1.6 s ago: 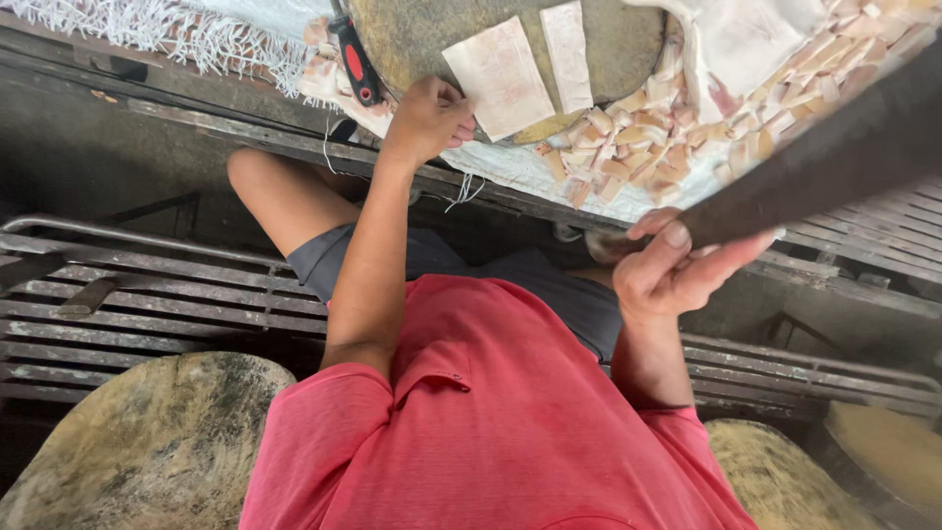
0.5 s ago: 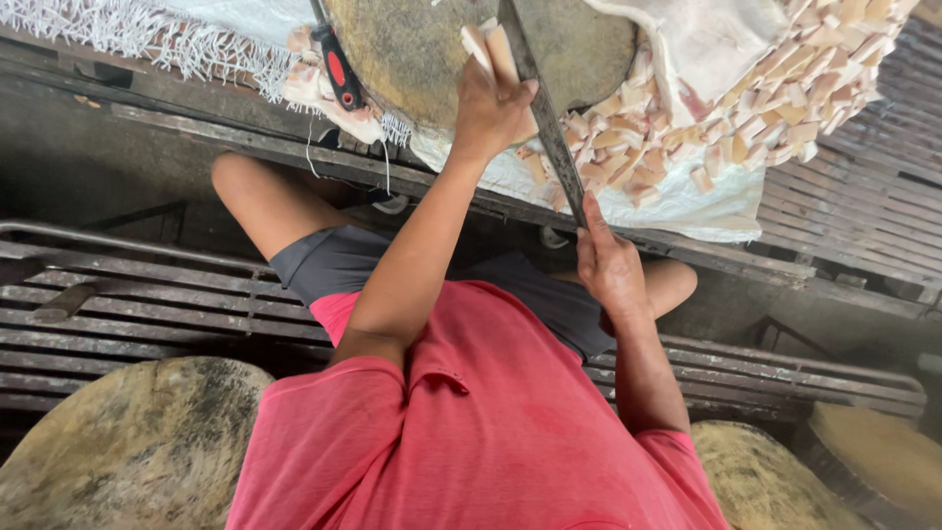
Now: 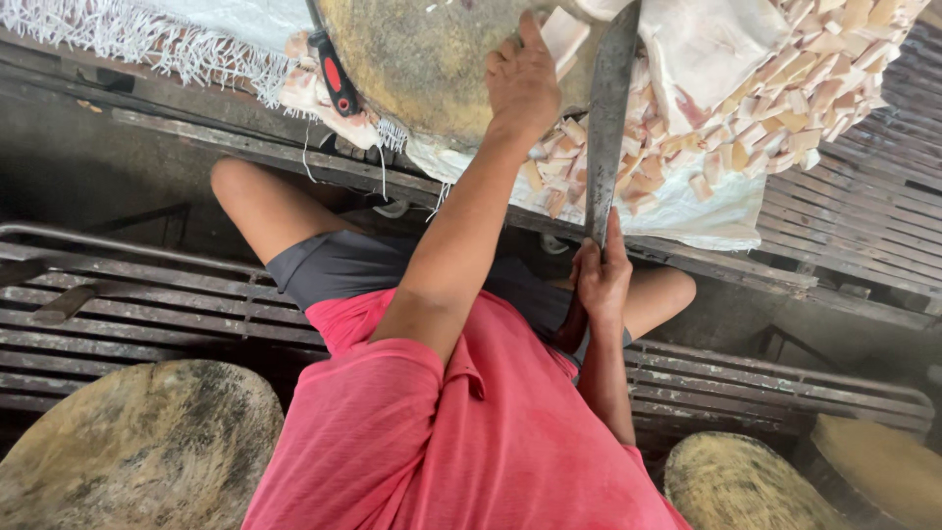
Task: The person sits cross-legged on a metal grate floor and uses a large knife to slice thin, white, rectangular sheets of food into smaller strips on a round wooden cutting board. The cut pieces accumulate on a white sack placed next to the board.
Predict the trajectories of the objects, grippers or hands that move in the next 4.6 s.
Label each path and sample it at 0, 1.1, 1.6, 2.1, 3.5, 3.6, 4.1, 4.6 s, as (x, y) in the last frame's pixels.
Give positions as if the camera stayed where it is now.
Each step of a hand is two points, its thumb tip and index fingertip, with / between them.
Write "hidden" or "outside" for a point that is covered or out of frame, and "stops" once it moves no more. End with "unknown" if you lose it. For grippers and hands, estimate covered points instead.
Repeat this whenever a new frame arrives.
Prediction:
large machete knife: (605, 147) (626, 154) (660, 147) (534, 100) (565, 91) (514, 89) (550, 80) (561, 99)
large white rind sheet: (706, 52) (713, 18) (652, 37) (501, 70) (464, 91) (420, 99) (418, 99) (451, 79)
left hand: (541, 81)/(527, 14) outside outside (434, 96)/(423, 93) (417, 138)/(415, 118) (408, 137)/(406, 117) (415, 113)/(393, 76) (435, 103)/(419, 86)
right hand: (591, 246)/(614, 208) (598, 254)/(628, 224) (613, 254)/(651, 222) (550, 228)/(564, 185) (558, 202)/(574, 157) (545, 205)/(546, 168) (564, 192)/(579, 144) (564, 229)/(586, 181)

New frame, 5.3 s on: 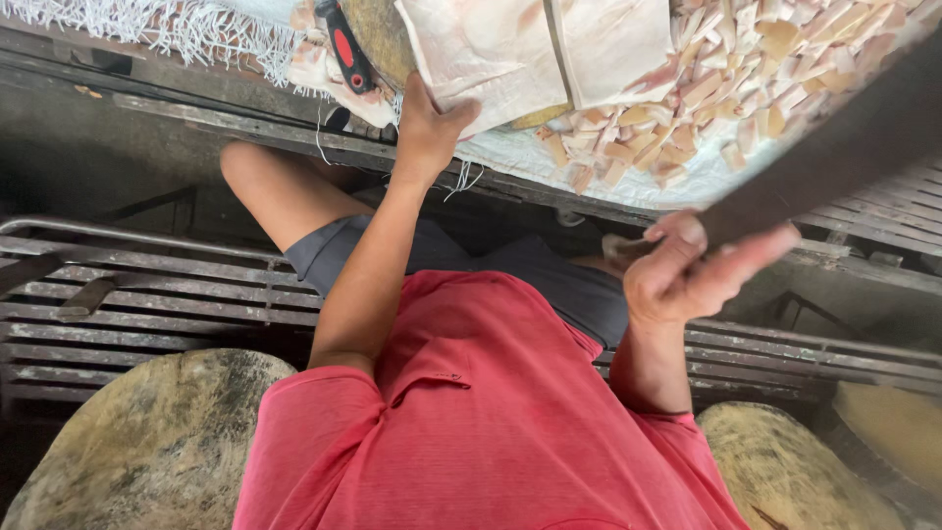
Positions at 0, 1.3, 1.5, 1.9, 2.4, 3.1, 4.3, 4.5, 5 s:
large machete knife: (824, 162) (540, 68) (556, 76) (550, 72) (528, 61) (516, 69) (558, 83) (489, 66) (514, 61)
large white rind sheet: (483, 56) (462, 98) (451, 90) (471, 78) (464, 69) (462, 73) (476, 63) (463, 64) (467, 47)
left hand: (476, 101)/(450, 77) (455, 142)/(437, 95) (436, 127)/(430, 73) (432, 68)/(431, 35) (419, 70)/(404, 50) (424, 62)/(407, 42) (429, 58)/(411, 45) (424, 55)/(408, 51) (440, 57)/(421, 34)
right hand: (681, 229)/(763, 211) (559, 193)/(574, 146) (568, 195)/(585, 150) (568, 193)/(585, 148) (554, 196)/(567, 149) (552, 200)/(559, 154) (544, 192)/(560, 143) (537, 204)/(542, 156) (542, 186)/(552, 141)

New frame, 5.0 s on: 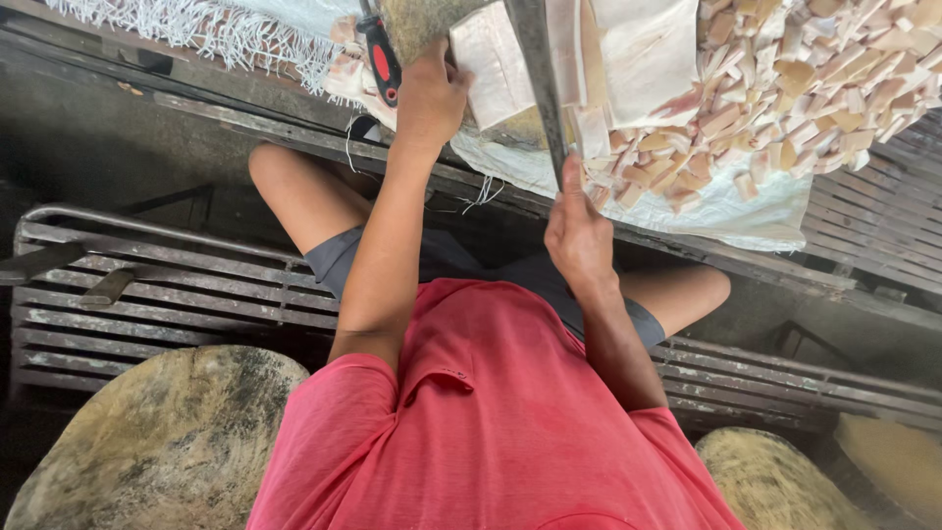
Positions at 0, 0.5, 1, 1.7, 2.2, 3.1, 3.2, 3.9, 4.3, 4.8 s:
large machete knife: (542, 81) (813, 153) (542, 80) (648, 97) (644, 93) (660, 81) (659, 78) (629, 86) (637, 79) (648, 73)
large white rind sheet: (495, 65) (492, 59) (500, 73) (586, 45) (568, 91) (615, 89) (621, 83) (532, 81) (533, 100) hidden
left hand: (469, 72)/(452, 50) (447, 78)/(428, 43) (494, 92)/(463, 43) (596, 78)/outside (580, 130)/(519, 74) (644, 95)/(581, 35) (652, 92)/(587, 32) (523, 69)/(538, 62) (510, 71)/(537, 49) outside
right hand: (561, 202)/(575, 159) (674, 214)/(748, 200) (570, 213)/(586, 164) (619, 197)/(652, 153) (620, 188)/(648, 145) (627, 191)/(654, 147) (628, 191)/(652, 146) (612, 191)/(635, 144) (616, 194)/(640, 146) (623, 191)/(647, 144)

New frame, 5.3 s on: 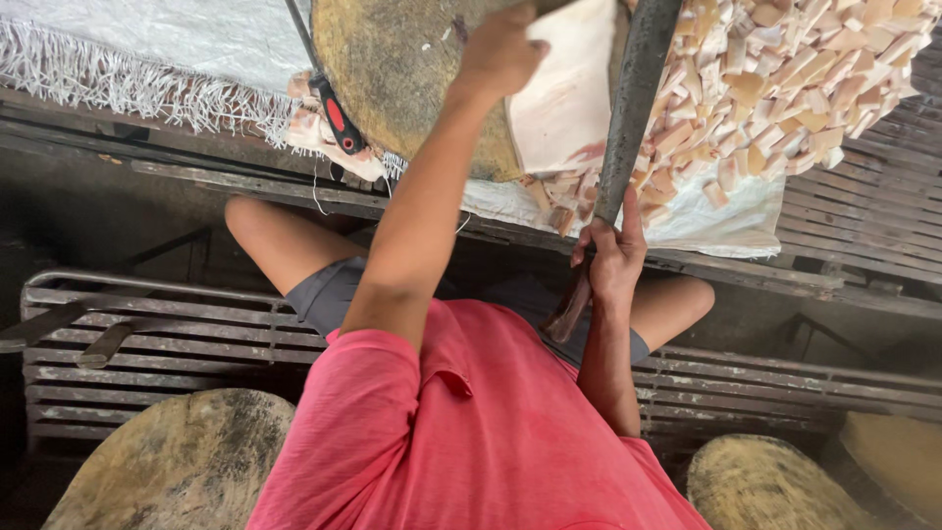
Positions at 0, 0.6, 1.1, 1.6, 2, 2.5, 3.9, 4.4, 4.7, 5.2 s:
large machete knife: (630, 118) (549, 117) (696, 134) (543, 114) (528, 119) (585, 118) (531, 116) (495, 114) (507, 126) (622, 124)
white rind piece with red corner: (565, 91) (468, 134) (448, 144) (450, 138) (462, 134) (475, 128) (466, 122) (490, 109) (492, 119) (526, 100)
left hand: (545, 45)/(529, 24) (457, 161)/(449, 154) (453, 155)/(437, 137) (460, 152)/(442, 126) (454, 148)/(450, 154) (457, 153)/(455, 157) (465, 147)/(442, 135) (442, 158)/(424, 143) (476, 148)/(448, 120) (528, 138)/(483, 95)
right hand: (598, 226)/(632, 185) (563, 238)/(577, 195) (623, 240)/(669, 210) (563, 234)/(577, 188) (552, 231)/(561, 189) (556, 233)/(583, 195) (553, 232)/(563, 188) (523, 234)/(534, 190) (538, 241)/(553, 198) (632, 239)/(647, 199)

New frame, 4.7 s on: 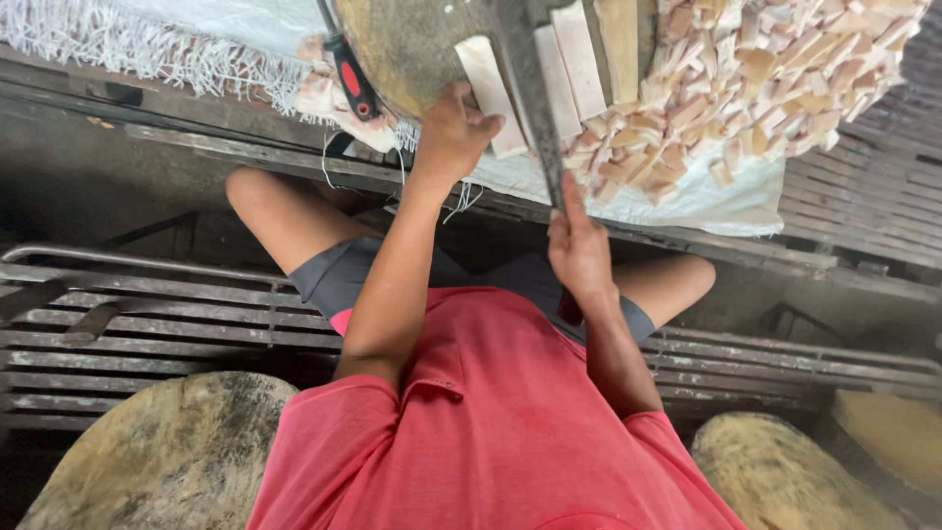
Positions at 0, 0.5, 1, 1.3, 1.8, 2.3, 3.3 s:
large machete knife: (531, 96) (645, 96) (544, 122) (576, 118) (561, 134) (570, 98) (566, 90)
white rind piece with red corner: (515, 88) (550, 70) (483, 54) (497, 63) (518, 54) (500, 82) hidden
left hand: (498, 118)/(468, 90) (551, 109)/(505, 64) (536, 75)/(457, 47) (533, 73)/(460, 49) (555, 79)/(472, 30) (507, 98)/(506, 63) (540, 45)/(505, 7)
right hand: (559, 215)/(576, 170) (650, 213)/(668, 173) (578, 236)/(589, 193) (595, 228)/(609, 187) (584, 251)/(598, 209) (574, 192)/(591, 144) (566, 185)/(589, 140)

